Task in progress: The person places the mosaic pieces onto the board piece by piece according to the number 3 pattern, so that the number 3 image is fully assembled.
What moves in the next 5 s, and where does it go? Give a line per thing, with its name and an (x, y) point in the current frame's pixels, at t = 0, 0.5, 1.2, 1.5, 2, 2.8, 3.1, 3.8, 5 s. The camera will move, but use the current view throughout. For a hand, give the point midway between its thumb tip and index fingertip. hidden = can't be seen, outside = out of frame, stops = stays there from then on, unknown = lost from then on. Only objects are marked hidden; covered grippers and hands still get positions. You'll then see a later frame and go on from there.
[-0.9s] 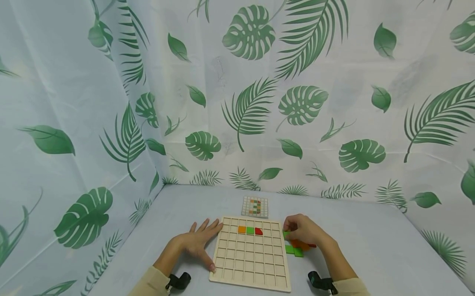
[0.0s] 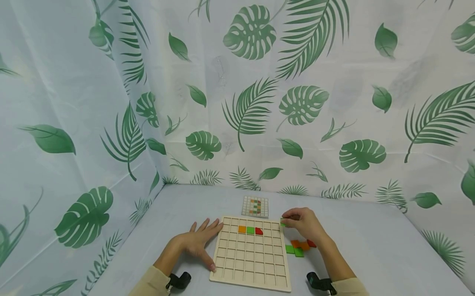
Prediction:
green square mosaic tile: (283, 224) (280, 225) (271, 220) (266, 222) (260, 227) (259, 236) stops
right hand: (289, 219) (285, 219) (278, 220) (273, 222) (267, 227) (266, 237) (265, 238) (265, 238) (267, 234)

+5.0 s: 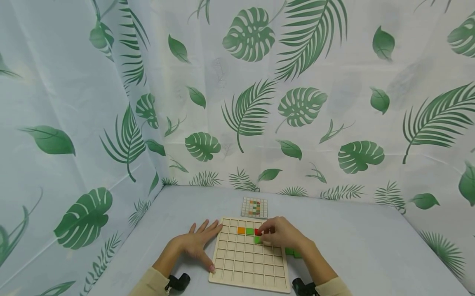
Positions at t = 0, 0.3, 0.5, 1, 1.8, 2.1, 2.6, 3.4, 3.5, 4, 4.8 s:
orange square mosaic tile: (303, 248) (303, 248) (303, 248) (303, 248) (303, 248) (303, 248) (303, 248) (303, 247) (303, 246) (302, 246) (298, 234)
right hand: (266, 235) (272, 229) (275, 226) (287, 222) (297, 226) (299, 229) (299, 238) (309, 248) (309, 248) (309, 247) (303, 234)

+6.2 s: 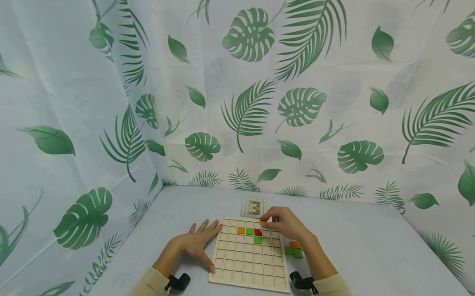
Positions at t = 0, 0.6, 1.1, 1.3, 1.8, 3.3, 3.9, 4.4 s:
orange square mosaic tile: (263, 222) (259, 224) (258, 231) (259, 233) (258, 237) (258, 246) stops
right hand: (268, 222) (265, 226) (264, 230) (264, 233) (264, 236) (264, 248) stops

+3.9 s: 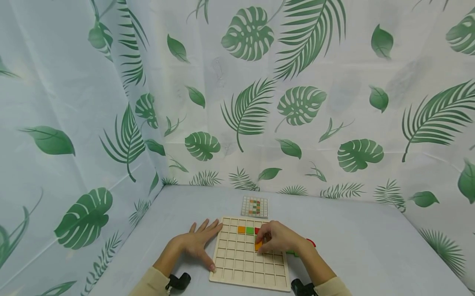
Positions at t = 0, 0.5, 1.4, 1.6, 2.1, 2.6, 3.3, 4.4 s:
right hand: (265, 248) (265, 248) (264, 248) (265, 242) (277, 229) (292, 230) (302, 237) (309, 245)

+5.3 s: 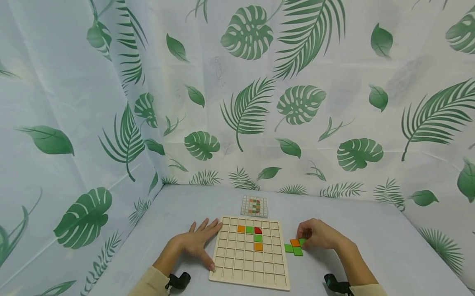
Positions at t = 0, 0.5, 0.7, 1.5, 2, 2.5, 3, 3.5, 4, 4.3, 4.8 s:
green square mosaic tile: (302, 242) (302, 242) (302, 241) (293, 227) (280, 222) (269, 218) (258, 219) (250, 218) (249, 224) (249, 228) (249, 240)
right hand: (308, 244) (309, 244) (309, 242) (298, 222) (285, 218) (275, 218) (264, 219) (256, 219) (255, 226) (256, 229) (255, 241)

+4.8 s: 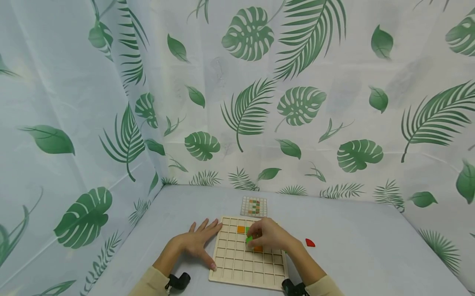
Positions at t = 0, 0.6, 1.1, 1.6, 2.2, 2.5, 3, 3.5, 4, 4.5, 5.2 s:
right hand: (255, 241) (255, 247) (254, 247) (254, 248) (255, 247) (255, 247) (254, 246) (264, 226) (277, 223) (287, 228) (291, 239)

